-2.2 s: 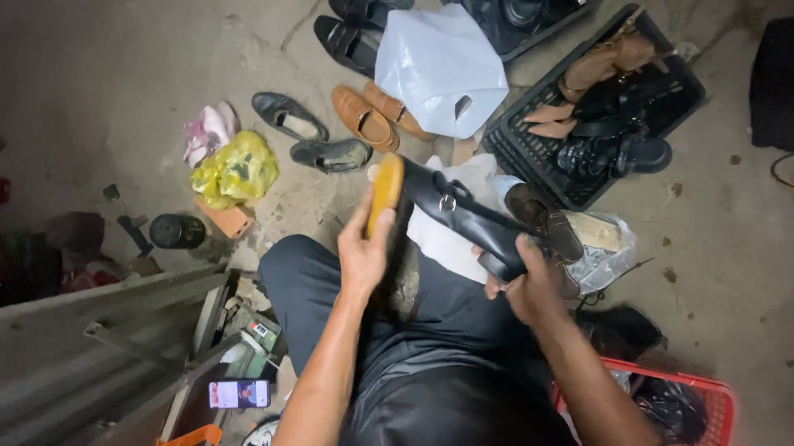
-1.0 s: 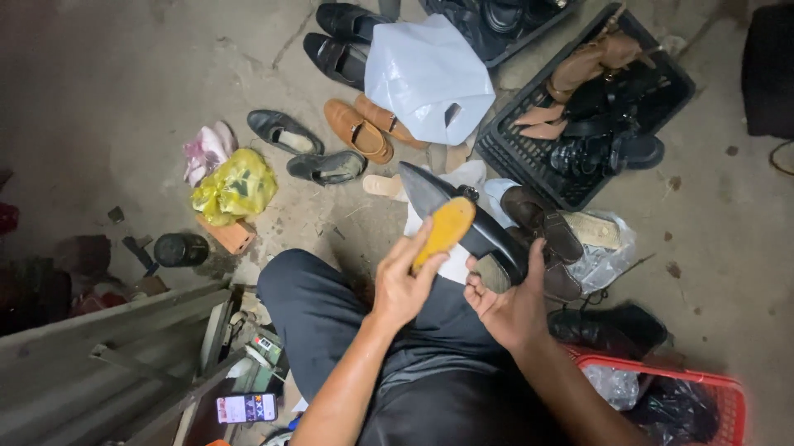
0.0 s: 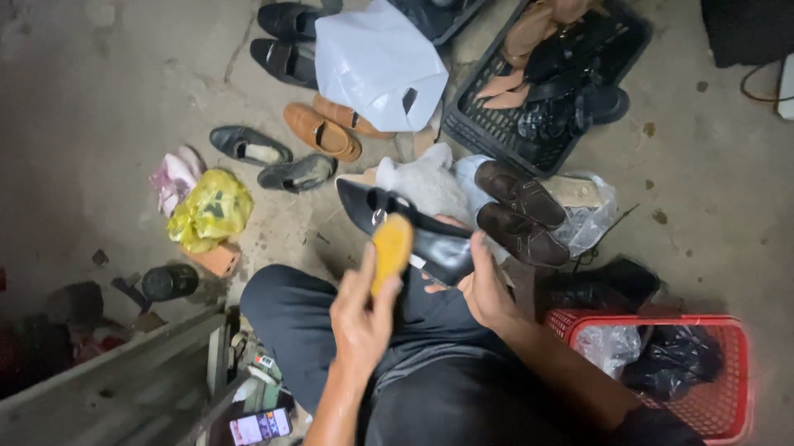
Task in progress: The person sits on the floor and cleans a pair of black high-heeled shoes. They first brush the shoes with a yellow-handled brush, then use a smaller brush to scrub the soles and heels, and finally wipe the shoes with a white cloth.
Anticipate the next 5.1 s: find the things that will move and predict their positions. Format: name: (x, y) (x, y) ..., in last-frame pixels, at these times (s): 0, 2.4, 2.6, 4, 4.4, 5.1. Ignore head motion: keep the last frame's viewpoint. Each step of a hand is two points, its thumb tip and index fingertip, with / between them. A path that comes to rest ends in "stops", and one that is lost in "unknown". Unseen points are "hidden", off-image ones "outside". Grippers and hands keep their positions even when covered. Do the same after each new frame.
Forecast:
black buckled pointed shoe: (416, 235) (514, 193) stops
black buckled pointed shoe: (564, 72) (535, 27) (500, 63) (398, 234) (403, 240) (469, 251)
yellow shoe brush: (391, 251) hidden hidden (412, 242) (195, 284) (340, 353)
right hand: (480, 229)/(438, 218) (534, 50)/(553, 53) (530, 120)/(545, 116) (454, 286)/(461, 261) (501, 250)/(493, 226) (533, 292)/(551, 262)

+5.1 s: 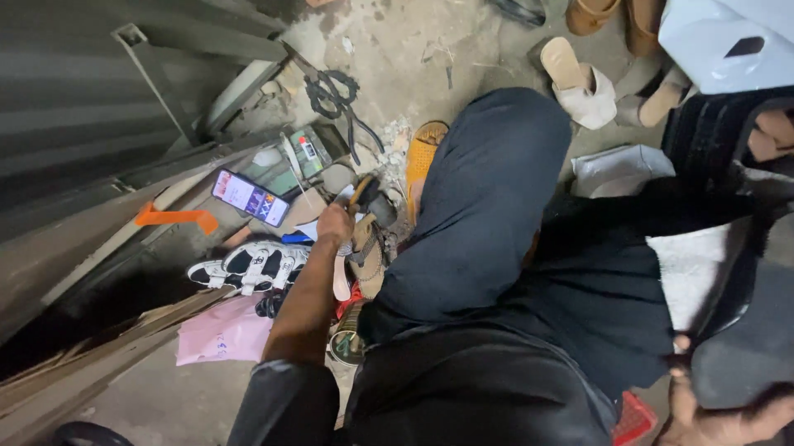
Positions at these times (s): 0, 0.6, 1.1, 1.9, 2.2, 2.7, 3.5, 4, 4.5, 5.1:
black buckled pointed shoe: (751, 316) (770, 320) (714, 310) (711, 275) (702, 279) (704, 280) (696, 266) (700, 259) (760, 224) (740, 254)
rubber mallet with wooden handle: (378, 211) (377, 211) (360, 182) (616, 256) (688, 254) (625, 211) (721, 174) (718, 196) (713, 212) (665, 228)
left hand: (354, 205)/(351, 207) (371, 230)/(361, 222) (365, 209)/(358, 211) (634, 290)/(636, 276) (680, 293)/(659, 275) (645, 265)/(615, 258) (693, 228)/(709, 197) (707, 245)/(701, 228) (687, 244)/(659, 241) (650, 263)/(655, 244)
right hand: (677, 356)/outside outside/(779, 346) (770, 379)/(702, 337) (740, 315)/(690, 310) (736, 314)/(689, 297) (733, 328)/(697, 294) (722, 300)/(694, 279) (729, 283)/(695, 266) outside/(765, 242) (749, 212)/outside

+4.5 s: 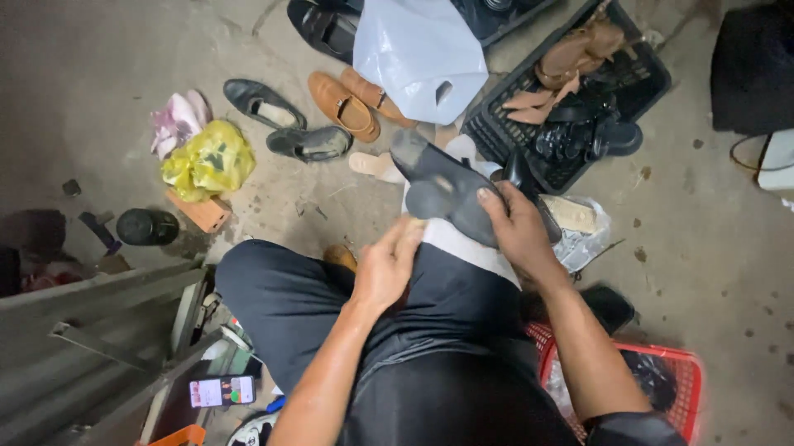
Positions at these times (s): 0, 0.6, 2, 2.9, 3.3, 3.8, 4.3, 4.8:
black buckled pointed shoe: (454, 188) (462, 210) (488, 148) (466, 185) (453, 179) (445, 169) (435, 171) (440, 175)
rubber mallet with wooden handle: (429, 199) (433, 223) (412, 205) (392, 166) (399, 186) (415, 211) (423, 213) (442, 196)
left hand: (408, 231)/(407, 237) (421, 251)/(424, 237) (411, 232)/(405, 238) (384, 197)/(392, 207) (402, 219)/(392, 220) (413, 240)/(407, 242) (414, 244)/(409, 228) (428, 218)/(422, 213)
right hand: (480, 189)/(479, 192) (426, 192)/(429, 141) (509, 108)/(549, 94) (483, 243)/(501, 193) (456, 234)/(486, 190) (442, 235)/(478, 184) (444, 235)/(474, 182) (448, 236)/(474, 181)

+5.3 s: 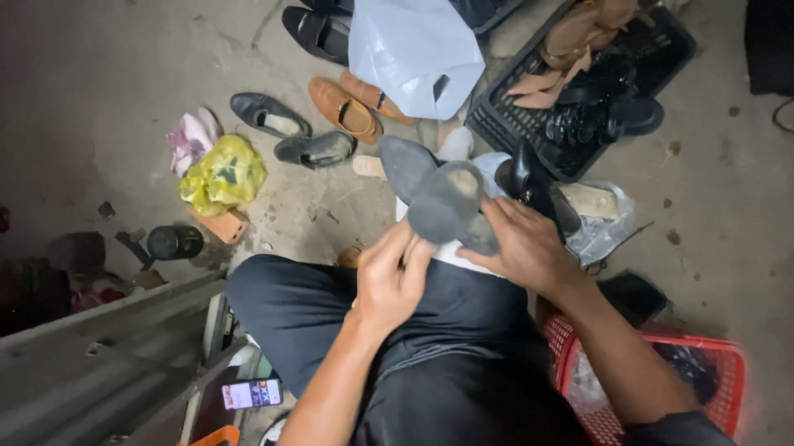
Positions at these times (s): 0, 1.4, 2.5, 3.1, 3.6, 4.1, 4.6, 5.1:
black buckled pointed shoe: (422, 183) (475, 224) (441, 181) (445, 180) (425, 172) (412, 172) (414, 174) (405, 164)
rubber mallet with wooden handle: (444, 204) (379, 158) (412, 210) (419, 208) (414, 209) (395, 212) (413, 205) (401, 192)
left hand: (426, 239)/(424, 213) (378, 193)/(378, 185) (414, 240)/(403, 227) (412, 238)/(416, 237) (413, 239)/(412, 247) (391, 239)/(399, 252) (410, 226)/(413, 236) (389, 219)/(388, 243)
right hand: (460, 249)/(478, 199) (512, 281)/(514, 216) (450, 244)/(479, 185) (455, 235)/(485, 187) (437, 227)/(462, 165) (431, 222)/(449, 168) (434, 232)/(442, 178) (424, 220)/(427, 166)

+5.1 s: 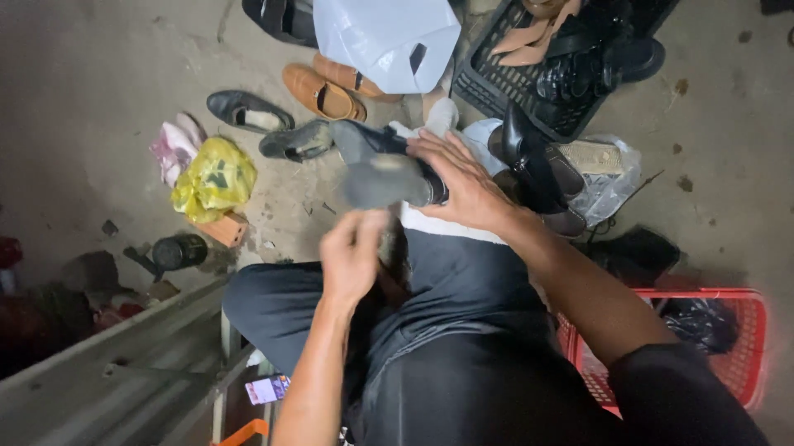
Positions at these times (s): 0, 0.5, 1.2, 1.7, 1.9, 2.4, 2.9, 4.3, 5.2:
black buckled pointed shoe: (385, 151) (389, 156) (390, 162) (389, 153) (413, 168) (411, 172) (435, 196) (464, 204) (470, 183)
rubber mallet with wooden handle: (382, 183) (410, 230) (403, 238) (416, 226) (430, 232) (427, 202) (409, 185) (385, 156) (365, 178)
left hand: (373, 213)/(375, 238) (403, 254)/(409, 258) (403, 254)/(391, 283) (412, 250)/(413, 248) (417, 258)/(413, 242) (407, 231)/(410, 232) (389, 223)/(394, 222) (376, 186)/(377, 181) (375, 208)/(382, 209)
right hand: (412, 207)/(408, 150) (414, 207)/(409, 149) (423, 206)/(414, 148) (432, 202)/(427, 147) (462, 229)/(457, 162) (445, 230)/(456, 170) (463, 241)/(462, 182) (501, 259)/(508, 199) (495, 244)/(511, 185)

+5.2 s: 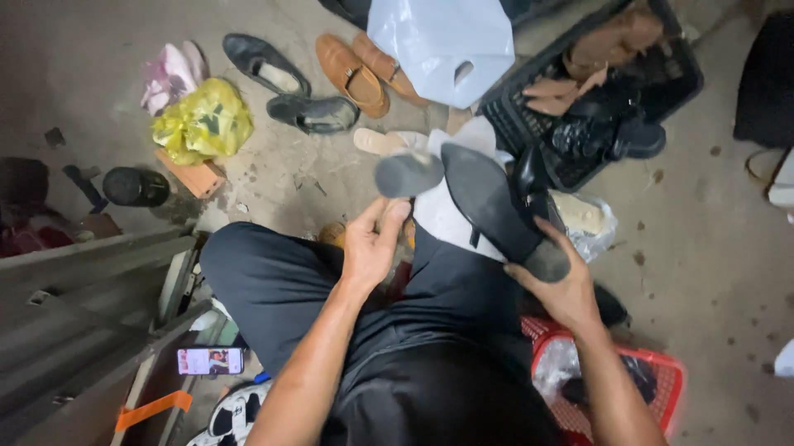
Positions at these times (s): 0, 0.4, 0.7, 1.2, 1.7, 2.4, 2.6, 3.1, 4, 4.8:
black buckled pointed shoe: (501, 211) (487, 197) (477, 187) (464, 178) (469, 173) (471, 175) (485, 194) (569, 214) (548, 203) (542, 201)
rubber mallet with wooden handle: (407, 175) (425, 186) (431, 195) (443, 215) (446, 229) (470, 238) (471, 232) (522, 290) (383, 159) (309, 229)
left hand: (409, 207)/(412, 209) (419, 216)/(409, 204) (422, 225)/(417, 213) (436, 238)/(428, 216) (428, 258)/(430, 248) (440, 261)/(442, 236) (451, 258)/(442, 232) (490, 313)/(491, 276) (388, 204)/(389, 192) (306, 261)/(306, 251)
right hand: (509, 273)/(537, 224) (492, 248)/(524, 199) (476, 240)/(511, 190) (462, 237)/(501, 190) (468, 240)/(503, 188) (482, 251)/(511, 193) (477, 271)/(522, 208) (587, 266)/(595, 259) (521, 268)/(539, 240) (523, 255)/(548, 217)

